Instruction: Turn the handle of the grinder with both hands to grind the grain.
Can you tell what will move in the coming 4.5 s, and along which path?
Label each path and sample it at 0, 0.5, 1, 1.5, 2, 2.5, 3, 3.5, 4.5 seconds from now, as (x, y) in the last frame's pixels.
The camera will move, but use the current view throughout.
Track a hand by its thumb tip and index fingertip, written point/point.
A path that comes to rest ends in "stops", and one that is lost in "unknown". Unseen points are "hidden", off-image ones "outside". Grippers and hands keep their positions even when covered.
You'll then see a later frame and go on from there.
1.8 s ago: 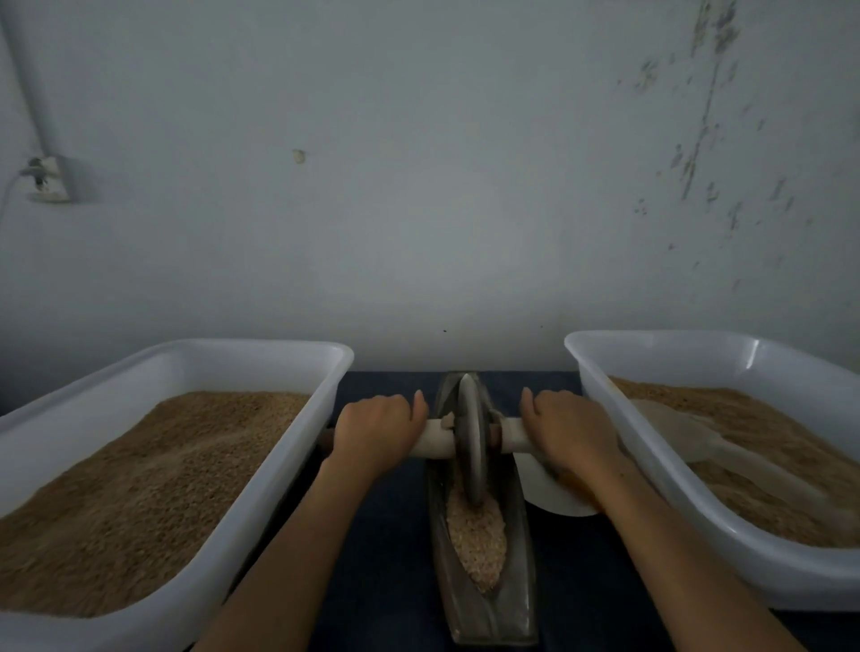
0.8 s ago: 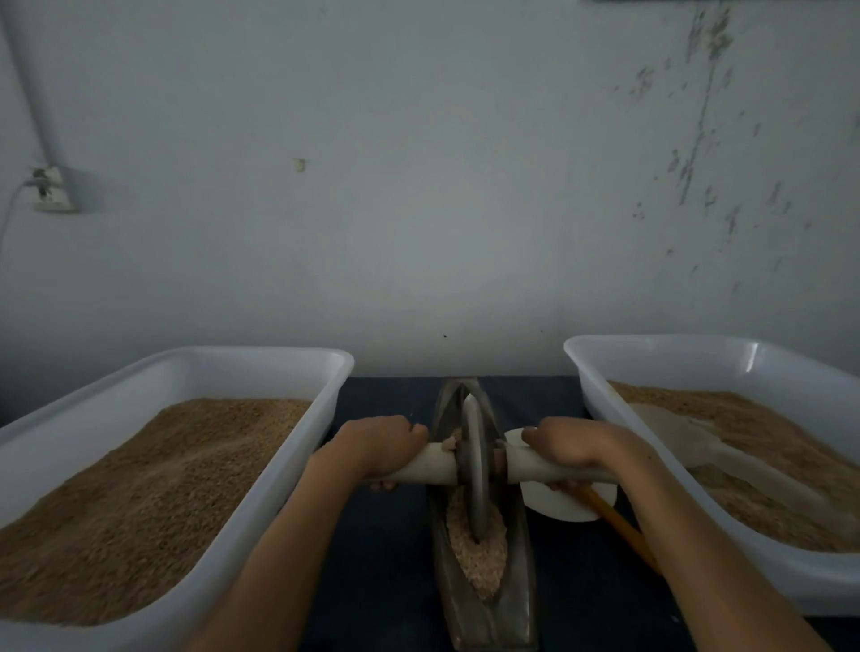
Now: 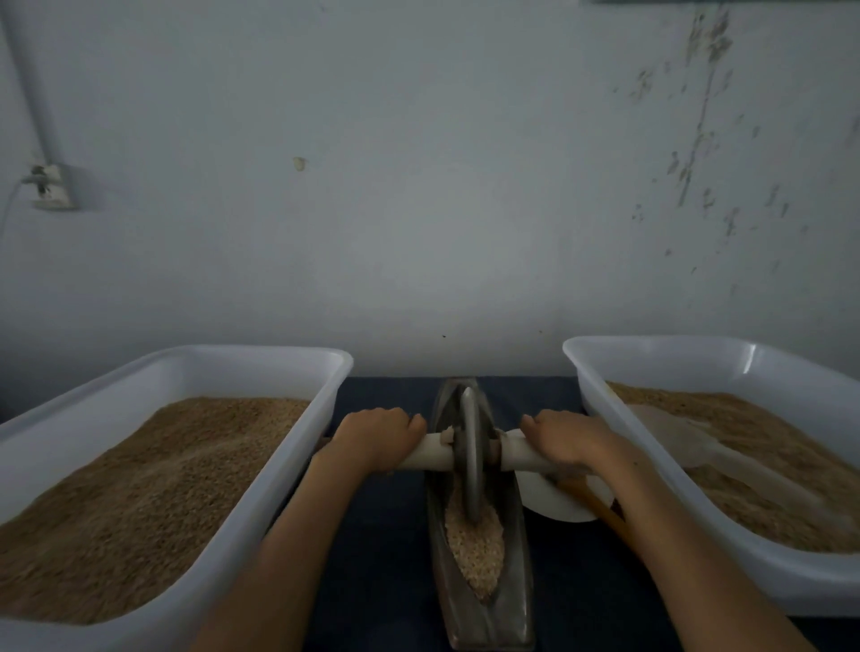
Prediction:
metal grinding wheel with white handles: (472, 452) (472, 452) (469, 434) (474, 463) (470, 433) (472, 458) (474, 467) (467, 434) (468, 437)
left hand: (404, 446)/(409, 408) (400, 461)/(418, 408) (405, 435)/(423, 383) (426, 429)/(409, 469) (410, 425)/(414, 389) (424, 420)/(408, 451) (426, 430)/(410, 480) (400, 436)/(426, 371) (403, 436)/(435, 373)
right hand: (528, 420)/(530, 431) (520, 406)/(532, 442) (504, 394)/(520, 430) (502, 433)/(518, 470) (520, 416)/(502, 370) (494, 413)/(519, 462) (500, 438)/(521, 469) (510, 405)/(496, 375) (513, 402)/(505, 382)

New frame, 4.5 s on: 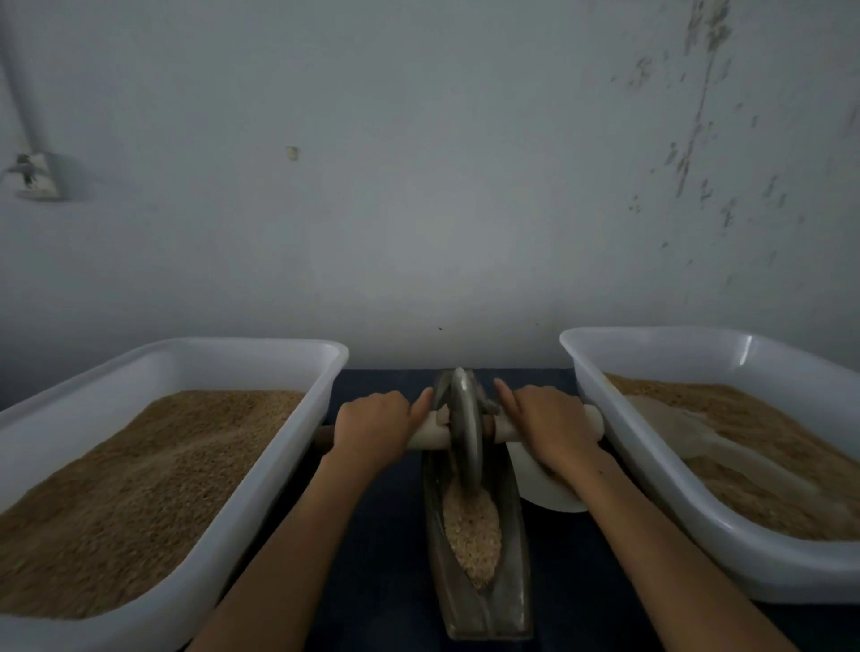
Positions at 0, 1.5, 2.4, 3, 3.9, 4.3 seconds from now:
left hand: (400, 428)/(431, 365) (425, 409)/(410, 418) (409, 435)/(413, 396) (407, 422)/(418, 379) (408, 397)/(400, 382) (417, 393)/(393, 417)
right hand: (510, 393)/(502, 374) (509, 390)/(514, 412) (493, 395)/(512, 429) (499, 391)/(517, 427) (505, 386)/(519, 404) (501, 399)/(511, 418)

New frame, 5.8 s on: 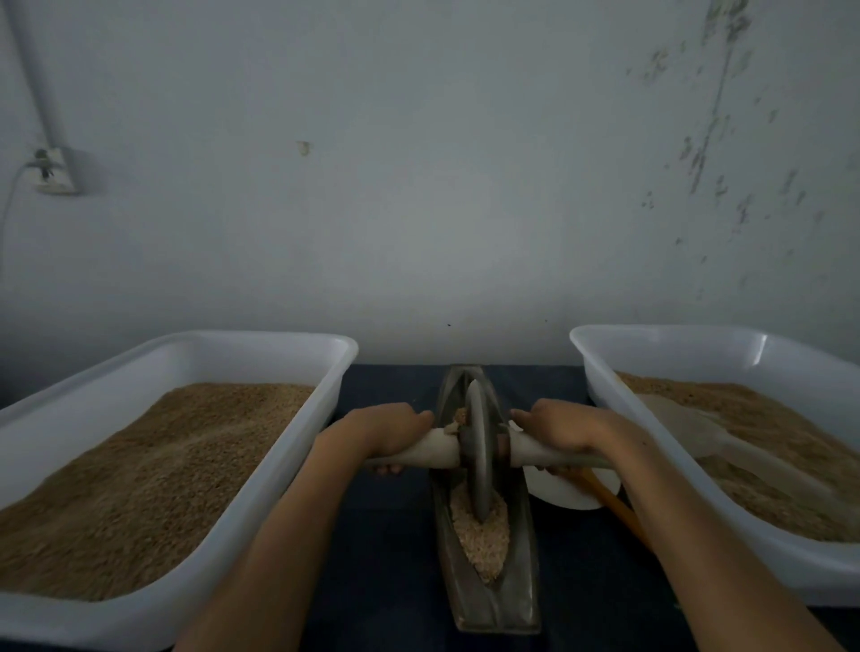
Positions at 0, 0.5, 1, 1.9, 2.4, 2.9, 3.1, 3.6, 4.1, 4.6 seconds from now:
metal grinding wheel with white handles: (478, 448) (475, 423) (478, 447) (478, 431) (480, 438) (476, 424) (475, 423) (478, 437) (478, 443) (475, 422)
left hand: (429, 408)/(411, 450) (411, 418)/(432, 356) (428, 409)/(412, 449) (416, 423)/(428, 376) (413, 431)/(414, 411) (435, 384)/(418, 408) (418, 407)/(426, 362) (428, 398)/(408, 436) (434, 401)/(414, 450) (411, 415)/(427, 353)
right hand: (505, 405)/(526, 451) (515, 374)/(531, 410) (508, 406)/(522, 441) (518, 386)/(535, 423) (519, 413)/(524, 416) (518, 394)/(529, 419) (518, 397)/(514, 388) (501, 391)/(526, 435) (501, 398)/(523, 447) (512, 384)/(515, 387)

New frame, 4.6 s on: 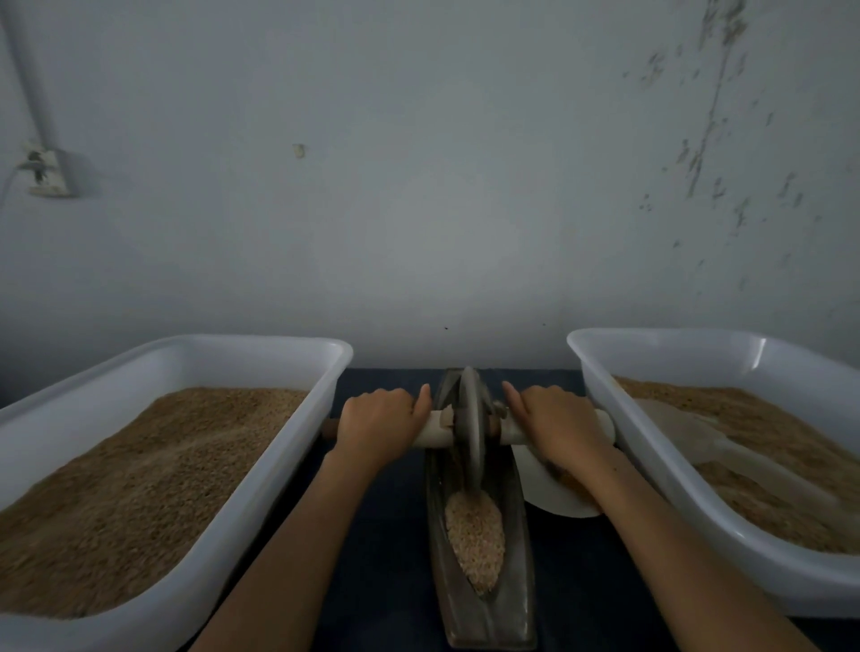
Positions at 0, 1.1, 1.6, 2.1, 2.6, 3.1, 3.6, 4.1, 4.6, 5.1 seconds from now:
metal grinding wheel with white handles: (470, 428) (469, 424) (473, 448) (469, 421) (470, 431) (472, 438) (471, 424) (473, 443) (468, 421) (473, 447)
left hand: (406, 420)/(422, 358) (402, 418)/(430, 360) (428, 408)/(409, 441) (421, 397)/(418, 375) (411, 418)/(415, 379) (417, 420)/(401, 414) (408, 415)/(416, 360) (424, 420)/(398, 432) (399, 418)/(406, 350) (424, 406)/(407, 446)
right hand: (509, 389)/(511, 392) (515, 400)/(499, 368) (501, 418)/(510, 441) (507, 397)/(508, 390) (505, 394)/(517, 418) (500, 390)/(526, 430) (513, 390)/(509, 384) (502, 401)/(521, 438) (516, 401)/(521, 400) (501, 405)/(520, 451)

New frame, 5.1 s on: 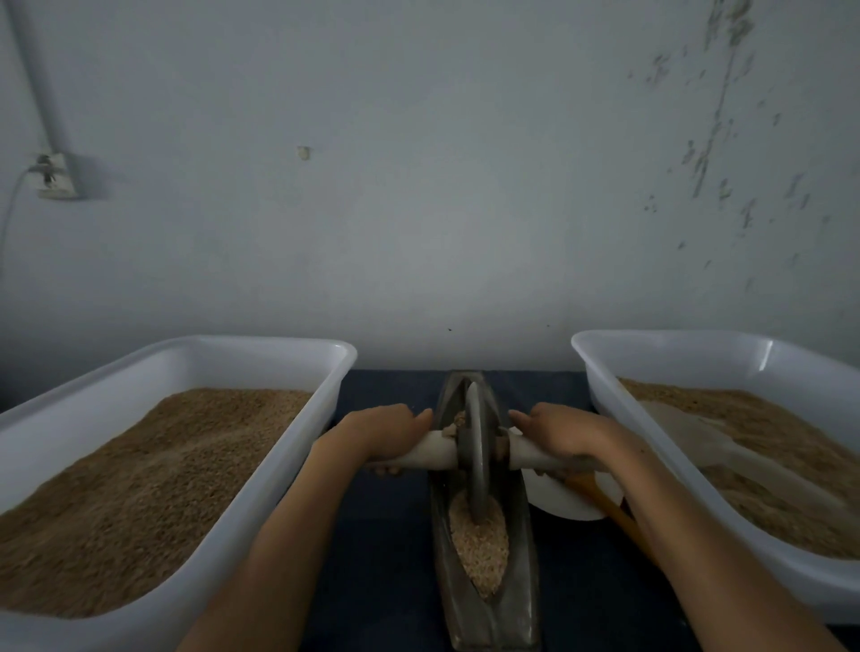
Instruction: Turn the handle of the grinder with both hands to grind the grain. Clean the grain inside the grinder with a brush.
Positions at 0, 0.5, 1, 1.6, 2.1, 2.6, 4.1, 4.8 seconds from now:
metal grinding wheel with white handles: (477, 449) (474, 427) (477, 439) (475, 432) (475, 431) (468, 396) (459, 362) (458, 354)
brush with orange handle: (590, 489) (590, 489) (590, 489) (590, 489) (584, 483) (580, 478) (519, 423) (508, 414)
left hand: (428, 408)/(411, 448) (418, 405)/(423, 370) (425, 402)/(403, 420) (414, 421)/(430, 365) (414, 446)/(422, 406) (428, 419)/(420, 415) (416, 393)/(410, 382) (416, 386)/(414, 372)
right hand: (506, 407)/(524, 453) (513, 382)/(529, 410) (514, 400)/(527, 423) (511, 382)/(532, 424) (546, 412)/(542, 389) (578, 479)/(582, 446) (505, 422)/(487, 413) (512, 429)/(501, 426)

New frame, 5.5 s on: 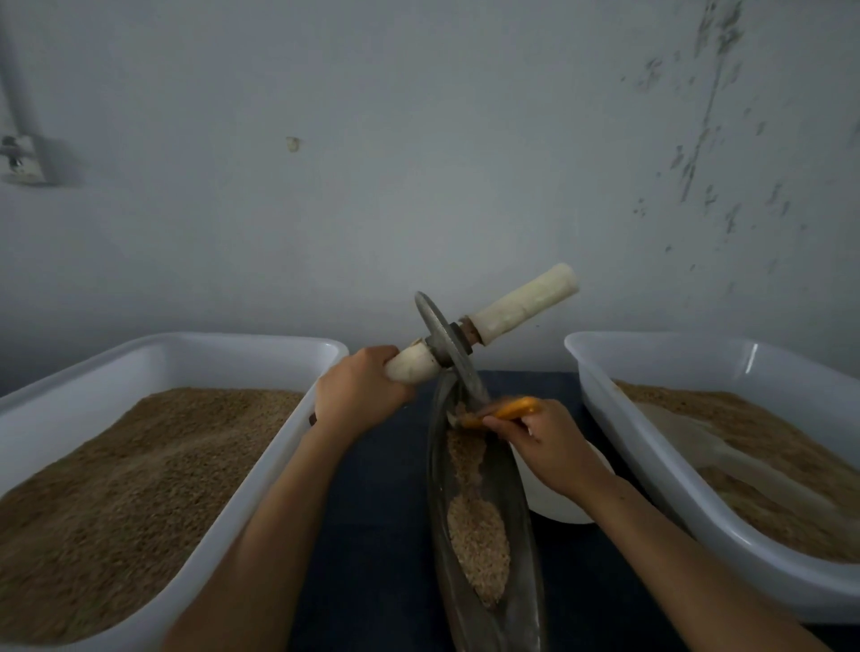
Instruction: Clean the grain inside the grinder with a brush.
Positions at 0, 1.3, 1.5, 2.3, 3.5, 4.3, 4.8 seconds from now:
brush with orange handle: (490, 415) (479, 411) (482, 431) (498, 475) (517, 446) (555, 447) (563, 491)
right hand: (483, 416)/(469, 419) (466, 412)/(462, 422) (463, 429)/(468, 454) (478, 426)/(484, 471) (515, 386)/(514, 432) (548, 447)/(537, 436) (572, 521)/(538, 484)

